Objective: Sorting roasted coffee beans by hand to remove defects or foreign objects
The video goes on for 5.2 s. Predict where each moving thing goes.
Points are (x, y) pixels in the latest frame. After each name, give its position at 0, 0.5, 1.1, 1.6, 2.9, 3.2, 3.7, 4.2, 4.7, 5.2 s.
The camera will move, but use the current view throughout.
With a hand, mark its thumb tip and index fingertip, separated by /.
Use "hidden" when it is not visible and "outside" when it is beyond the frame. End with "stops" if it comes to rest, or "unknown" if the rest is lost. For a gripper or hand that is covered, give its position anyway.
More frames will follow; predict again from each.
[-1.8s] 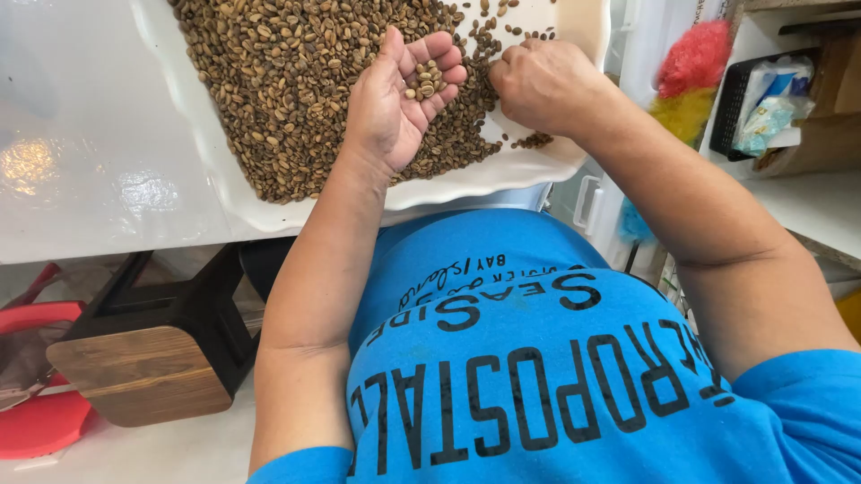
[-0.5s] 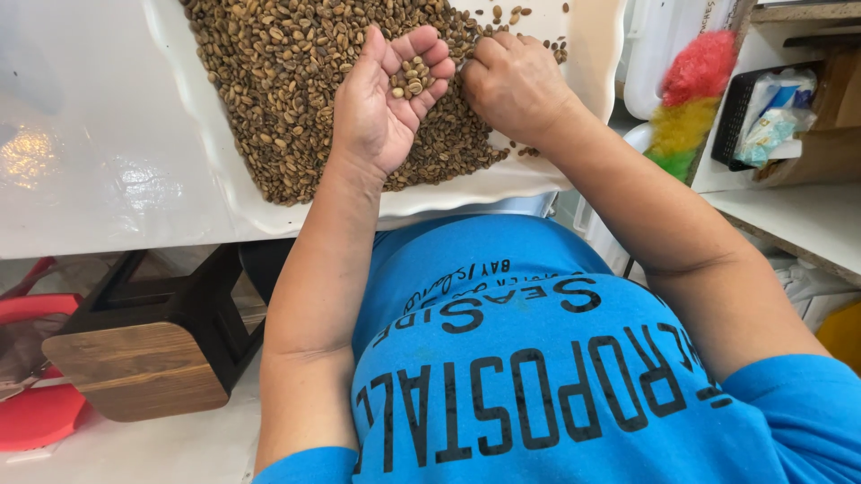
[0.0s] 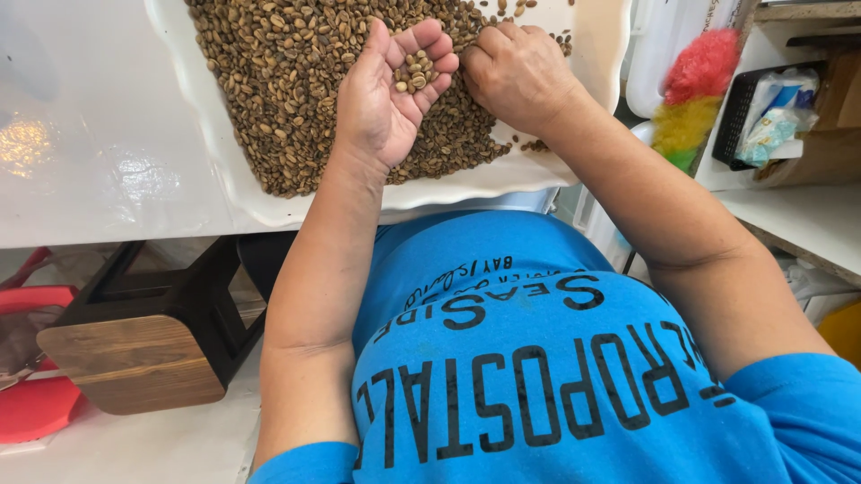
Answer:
handful of pale coffee beans: (414, 73) (408, 68) (408, 68) (421, 78) (422, 77) (426, 76) (430, 78) (480, 94) (484, 66) (467, 54)
left hand: (375, 23)/(438, 27) (369, 20)/(431, 24) (367, 20)/(429, 23) (386, 30)/(446, 38) (387, 29)/(446, 35) (392, 30)/(450, 36) (397, 30)/(456, 38) (464, 41)/(513, 63) (467, 5)/(517, 35) outside/(497, 18)
right hand: (469, 62)/(484, 68) (482, 59)/(481, 61) (473, 65)/(479, 65) (476, 62)/(481, 70) (489, 104)/(501, 95) (510, 146)/(502, 145) (504, 127)/(511, 137) (543, 81)/(549, 89) (535, 117)/(538, 118) (515, 126)/(494, 64)

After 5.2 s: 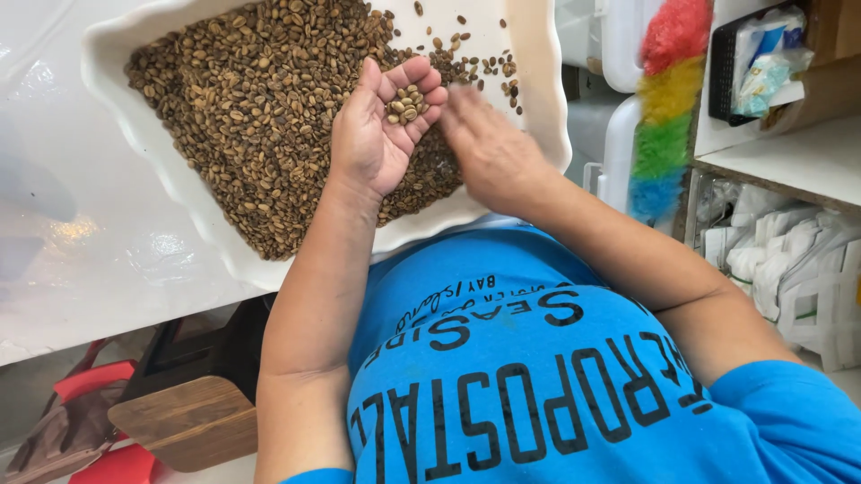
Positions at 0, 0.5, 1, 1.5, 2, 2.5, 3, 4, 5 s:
handful of pale coffee beans: (406, 105) (370, 93) (339, 94) (250, 99) (267, 99) (284, 99) (293, 96) (341, 91) (360, 85)
left hand: (369, 63)/(426, 66) (322, 57)/(383, 49) (286, 55)/(352, 47) (178, 60)/(260, 49) (196, 76)/(264, 46) (221, 78)/(285, 51) (232, 71)/(294, 48) (283, 59)/(354, 46) (303, 52)/(372, 41)
right hand: (475, 151)/(441, 101) (423, 193)/(396, 124) (391, 110)/(417, 9) (287, 188)/(272, 104) (389, 84)/(368, 49) (391, 90)/(375, 25) (366, 158)/(354, 58) (465, 28)/(459, 34) (443, 41)/(431, 35)

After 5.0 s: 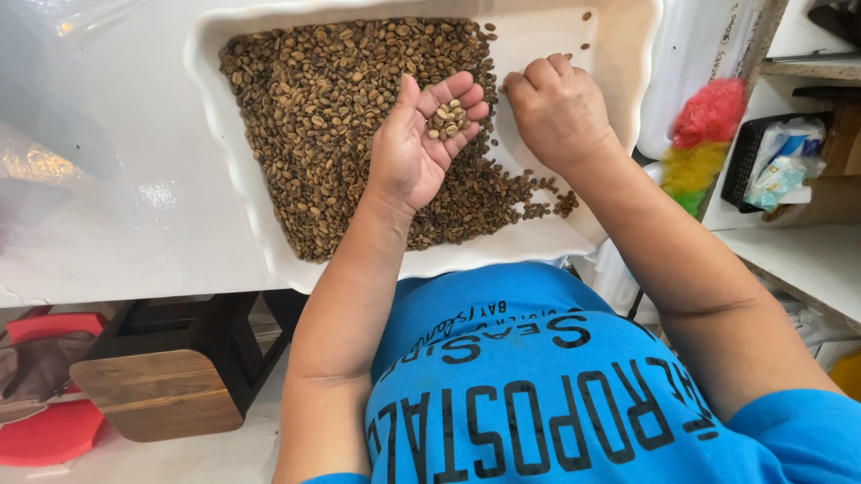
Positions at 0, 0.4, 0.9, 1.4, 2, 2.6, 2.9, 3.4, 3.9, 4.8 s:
handful of pale coffee beans: (448, 120) (445, 120) (446, 122) (441, 120) (423, 109) (416, 112) (425, 111) (416, 112) (414, 119) (406, 116)
left hand: (406, 79)/(470, 81) (405, 80)/(466, 80) (405, 82)/(468, 82) (400, 83)/(460, 78) (381, 74)/(438, 63) (376, 78)/(430, 68) (387, 77)/(442, 69) (373, 80)/(431, 68) (373, 86)/(430, 74) (359, 83)/(420, 70)
right hand: (526, 90)/(516, 82) (520, 91)/(516, 97) (498, 95)/(508, 89) (507, 94)/(504, 97) (515, 60)/(511, 50) (486, 35)/(489, 42) (471, 64)/(473, 74) (464, 151)/(452, 135) (479, 112)/(476, 121) (462, 89)/(463, 81)

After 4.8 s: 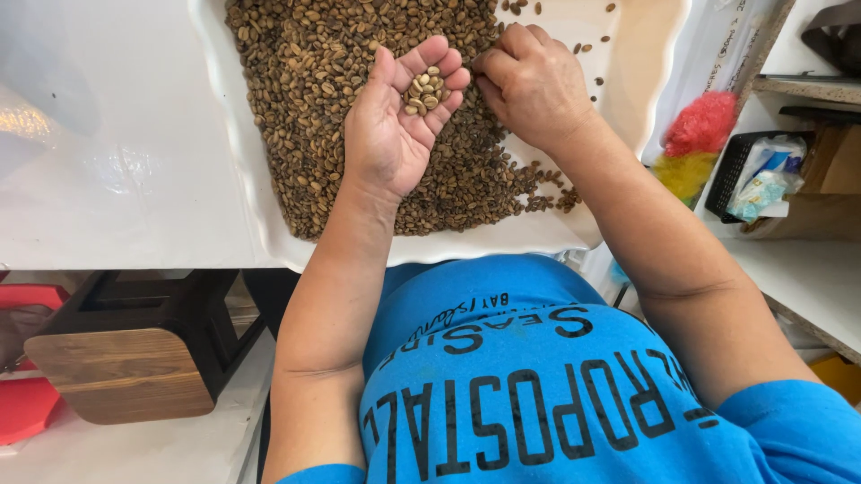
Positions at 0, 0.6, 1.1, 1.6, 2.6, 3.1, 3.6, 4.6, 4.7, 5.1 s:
handful of pale coffee beans: (425, 91) (430, 89) (427, 90) (424, 90) (411, 87) (412, 87) (417, 84) (430, 92) (432, 94) (442, 101)
left hand: (380, 51)/(443, 44) (389, 48)/(450, 43) (387, 48)/(447, 42) (379, 48)/(440, 43) (364, 50)/(426, 37) (364, 49)/(426, 38) (373, 45)/(432, 36) (387, 53)/(446, 45) (392, 57)/(451, 49) (403, 62)/(461, 58)
right hand: (479, 71)/(481, 62) (498, 60)/(495, 64) (474, 87)/(488, 83) (468, 85)/(485, 85) (510, 130)/(487, 106) (541, 82)/(517, 36) (514, 51)/(509, 40) (534, 47)/(530, 54) (536, 54)/(528, 51) (526, 44)/(538, 45)

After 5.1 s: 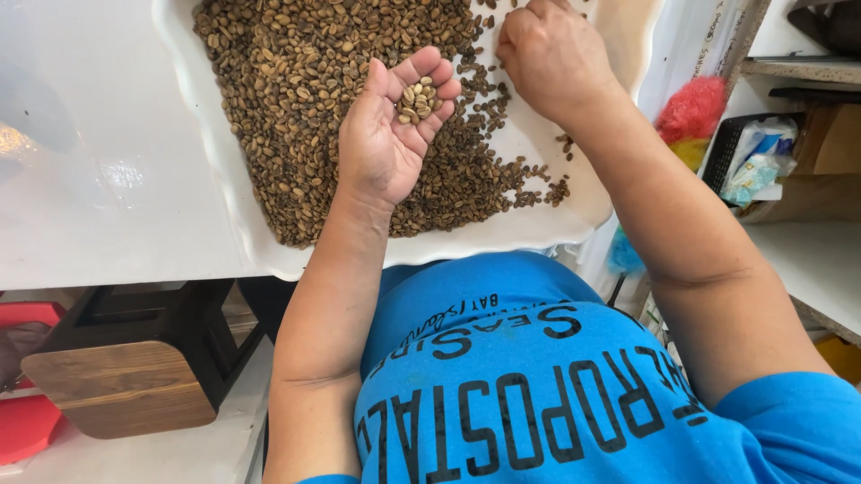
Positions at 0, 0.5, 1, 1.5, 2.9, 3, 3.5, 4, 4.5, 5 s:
handful of pale coffee beans: (417, 101) (421, 104) (427, 103) (432, 102) (425, 112) (427, 113) (437, 127) (438, 142) (434, 151) (464, 159)
left hand: (374, 63)/(434, 56) (379, 67)/(438, 60) (387, 64)/(445, 60) (394, 64)/(452, 60) (389, 76)/(447, 69) (387, 78)/(446, 70) (401, 93)/(456, 86) (402, 109)/(456, 100) (398, 120)/(453, 111) (446, 120)/(492, 124)
right hand: (503, 39)/(516, 39) (507, 42)/(522, 55) (512, 52)/(524, 56) (535, 64)/(529, 77) (497, 109)/(511, 109) (500, 156)/(501, 157) (497, 166)/(504, 159) (488, 175)/(492, 162) (484, 171)/(493, 164) (491, 156)/(486, 155)

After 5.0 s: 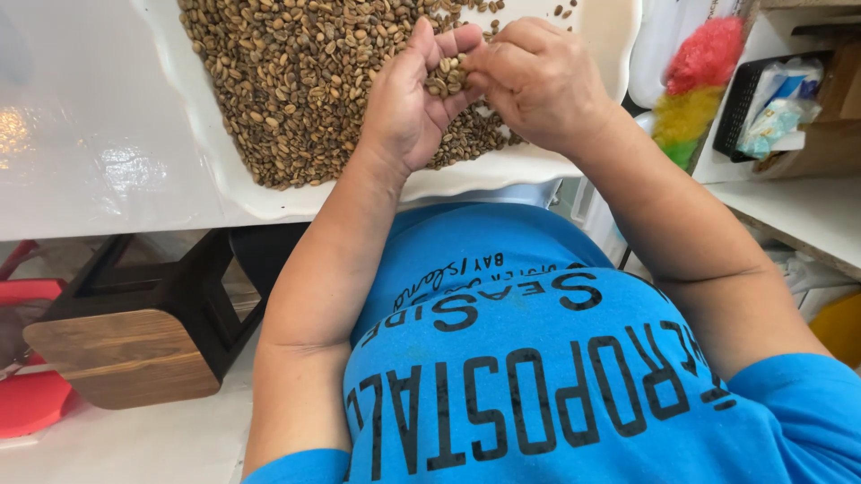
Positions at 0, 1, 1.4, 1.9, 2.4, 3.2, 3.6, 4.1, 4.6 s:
handful of pale coffee beans: (447, 75) (429, 64) (438, 73) (421, 60) (416, 54) (420, 56) (431, 65) (431, 69) (424, 65)
left hand: (423, 24)/(477, 34) (394, 20)/(453, 21) (408, 23)/(466, 33) (386, 19)/(444, 23) (390, 25)/(434, 15) (396, 25)/(441, 17) (406, 24)/(455, 31) (400, 31)/(455, 34) (389, 21)/(451, 25)
right hand: (474, 65)/(469, 65) (490, 82)/(499, 89) (470, 83)/(474, 76) (503, 110)/(493, 102) (492, 119)/(483, 120) (475, 134)/(487, 134) (480, 104)/(484, 103) (466, 145)/(450, 150) (531, 75)/(500, 74)

